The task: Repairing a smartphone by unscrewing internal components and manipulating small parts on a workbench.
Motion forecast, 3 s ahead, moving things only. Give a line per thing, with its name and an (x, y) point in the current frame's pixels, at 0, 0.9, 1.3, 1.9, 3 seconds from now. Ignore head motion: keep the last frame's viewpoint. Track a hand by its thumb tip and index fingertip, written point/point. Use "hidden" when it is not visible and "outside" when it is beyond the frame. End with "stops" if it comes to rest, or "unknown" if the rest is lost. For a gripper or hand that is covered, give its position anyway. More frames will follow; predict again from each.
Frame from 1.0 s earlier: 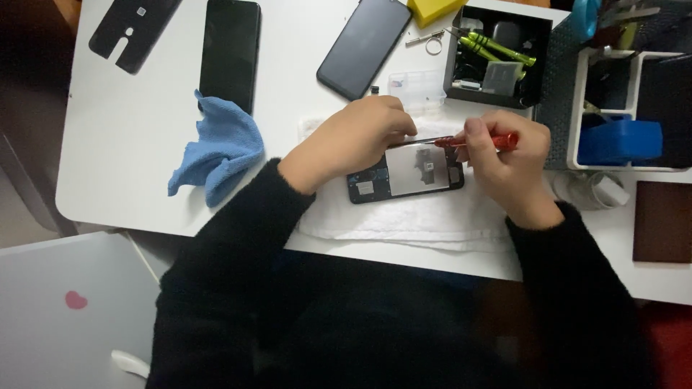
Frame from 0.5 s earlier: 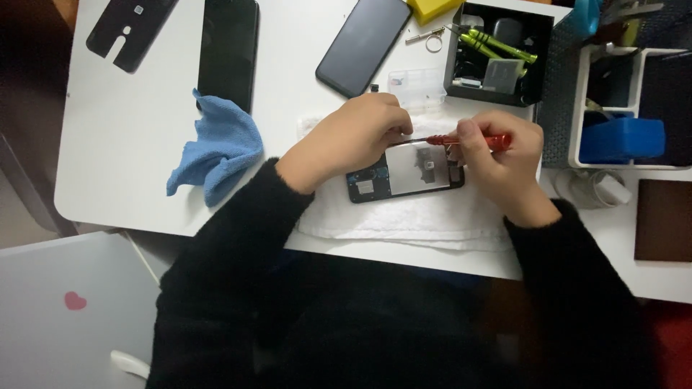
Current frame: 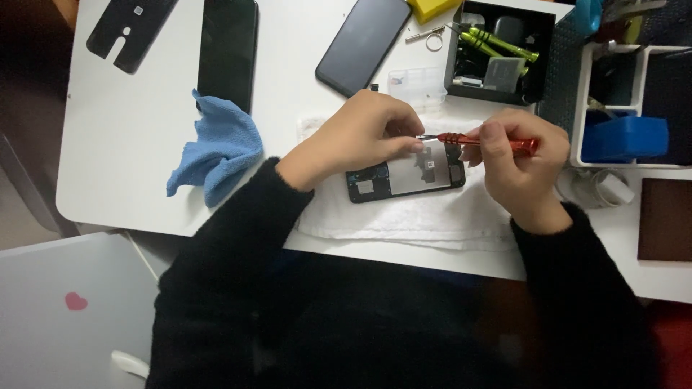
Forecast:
red precision screwdriver: (482, 142) (491, 146) (488, 146) (486, 148) (513, 154)
left hand: (425, 151)/(419, 141) (429, 152)/(419, 149) (430, 153)/(422, 150) (429, 153)/(421, 149) (442, 154)/(438, 146)
right hand: (485, 122)/(468, 138) (499, 125)/(480, 140) (493, 127)/(475, 142) (490, 127)/(474, 147) (528, 134)/(500, 143)

